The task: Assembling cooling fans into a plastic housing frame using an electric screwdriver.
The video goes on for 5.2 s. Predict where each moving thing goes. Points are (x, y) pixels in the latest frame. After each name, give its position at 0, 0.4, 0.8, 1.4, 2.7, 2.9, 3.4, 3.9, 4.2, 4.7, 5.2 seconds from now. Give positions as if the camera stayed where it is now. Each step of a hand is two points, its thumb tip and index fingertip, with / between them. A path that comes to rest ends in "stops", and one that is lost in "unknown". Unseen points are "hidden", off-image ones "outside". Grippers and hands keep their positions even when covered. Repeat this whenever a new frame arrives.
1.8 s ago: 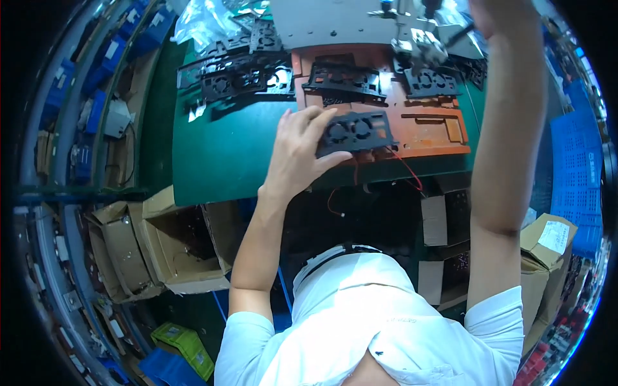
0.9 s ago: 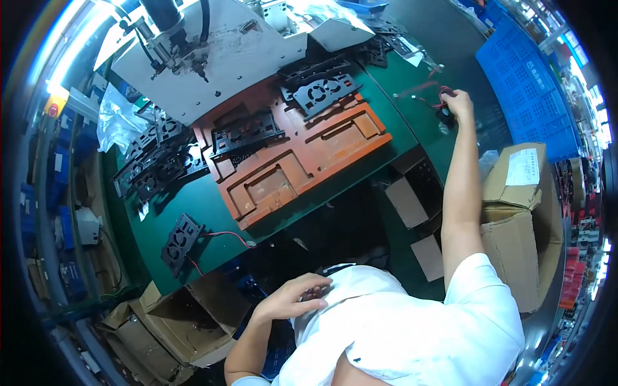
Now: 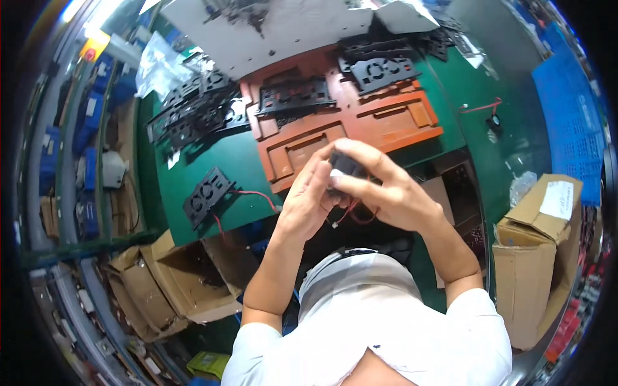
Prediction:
small cooling fan with red wire: hidden (314, 190) (302, 180) (293, 162) (296, 165) (297, 169) (297, 158) (299, 159) (295, 154) stops
small cooling fan with red wire: (346, 166) (325, 174) (329, 171) (359, 155) (330, 140) (330, 140) (331, 137) (322, 144) (320, 150) stops
left hand: (318, 167)/(337, 144) (305, 178)/(313, 156) (315, 175)/(310, 159) (302, 168)/(299, 148) (307, 177)/(301, 148) (308, 184)/(304, 156) (307, 164)/(309, 155) (306, 166)/(309, 143) (305, 169)/(311, 148) (274, 130)/(273, 97) (283, 113)/(276, 70)
right hand: (366, 189)/(341, 179) (358, 189)/(327, 162) (341, 205)/(334, 146) (358, 174)/(347, 141) (326, 167)/(321, 161) (319, 170)/(319, 168) (336, 145)/(331, 116) (327, 152)/(314, 130) (325, 159)/(313, 137) (299, 194)/(295, 172) (258, 280)/(243, 304)

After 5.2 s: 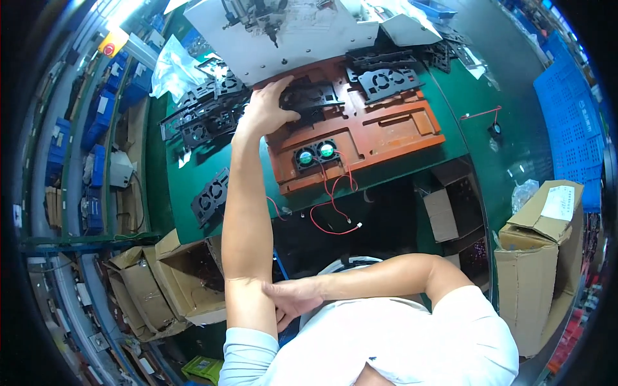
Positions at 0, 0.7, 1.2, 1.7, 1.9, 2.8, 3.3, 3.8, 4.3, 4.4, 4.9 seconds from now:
black plastic housing frame: (307, 97) (320, 130) (319, 135) (298, 153) (291, 145) (312, 157) (326, 138) (330, 158) stops
left hand: (297, 117)/(292, 76) (313, 160)/(292, 130) (316, 161)/(299, 136) (296, 175)/(307, 158) (296, 173)/(305, 154) (290, 177)/(288, 160) (307, 159)/(271, 130) (334, 178)/(314, 145) (333, 179)/(312, 142) (332, 179)/(311, 143) (329, 180)/(322, 152)
right hand: (262, 277)/(245, 302) (352, 153)/(353, 148) (352, 155)/(351, 150) (320, 169)/(312, 144) (324, 168)/(317, 147) (345, 171)/(335, 130) (356, 158)/(350, 123) (351, 173)/(346, 142) stops

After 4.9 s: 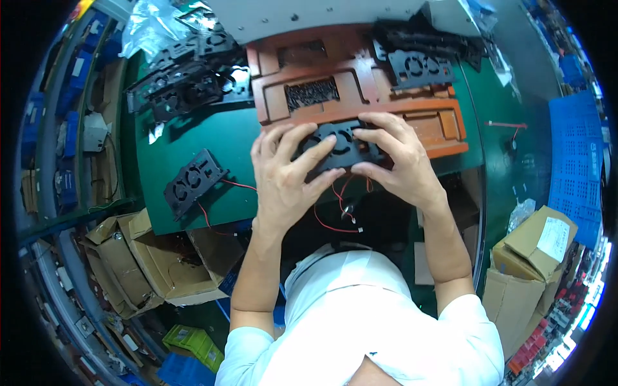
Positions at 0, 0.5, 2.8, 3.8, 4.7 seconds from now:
electric screwdriver: hidden outside (377, 110) (411, 107) (365, 144)
right hand: (359, 168)/(361, 134) outside outside unknown

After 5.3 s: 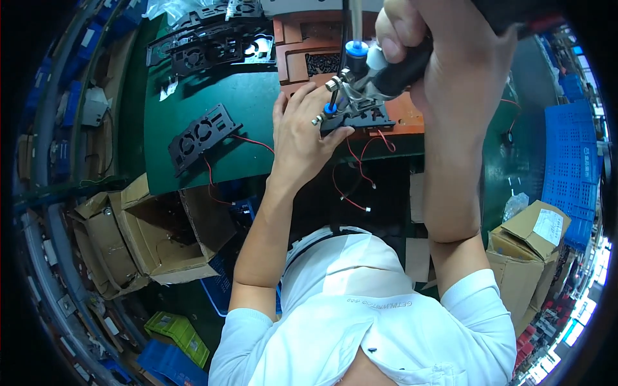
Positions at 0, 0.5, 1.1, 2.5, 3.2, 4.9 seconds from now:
electric screwdriver: (391, 68) (420, 15) (376, 33) (414, 22) (369, 51) (360, 59)
left hand: (344, 130)/(332, 90) (335, 110)/(329, 92) (336, 112)/(331, 96) (333, 125)/(319, 99) (325, 127)/(317, 119) (328, 138)/(315, 107)

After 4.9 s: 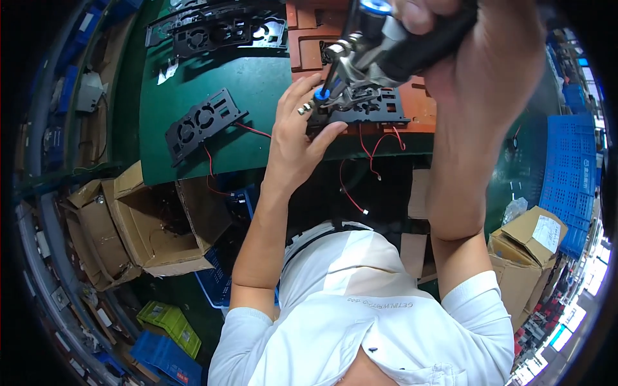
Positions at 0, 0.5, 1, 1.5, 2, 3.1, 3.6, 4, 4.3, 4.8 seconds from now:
black plastic housing frame: (358, 106) (353, 104) (359, 102) (369, 102) (301, 77) (211, 119) stops
electric screwdriver: (391, 53) (426, 20) outside hidden hidden hidden hidden hidden hidden hidden
left hand: (336, 131)/(324, 99) (332, 133)/(312, 90) (345, 126)/(348, 68) (357, 128)/(370, 73) (274, 68)/(305, 68) (234, 174)/(224, 131) (332, 244)/(344, 222) (344, 220)/(349, 204) (317, 162)/(318, 149) (283, 132)/(284, 128)

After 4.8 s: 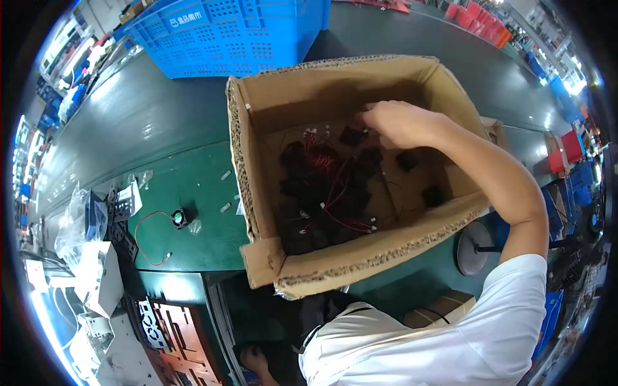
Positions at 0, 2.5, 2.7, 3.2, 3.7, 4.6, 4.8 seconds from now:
bunch of cooling fans with red wires: (323, 183) (179, 77) (188, 56) outside (97, 175) (162, 267) (155, 268)
left hand: (256, 350)/(252, 349) (267, 342)/(263, 339) (267, 340)/(264, 338) (267, 339)/(264, 336) (290, 348)/(285, 333) (155, 266)/(145, 251) (151, 269)/(144, 257)
right hand: (374, 145)/(365, 121) outside outside unknown

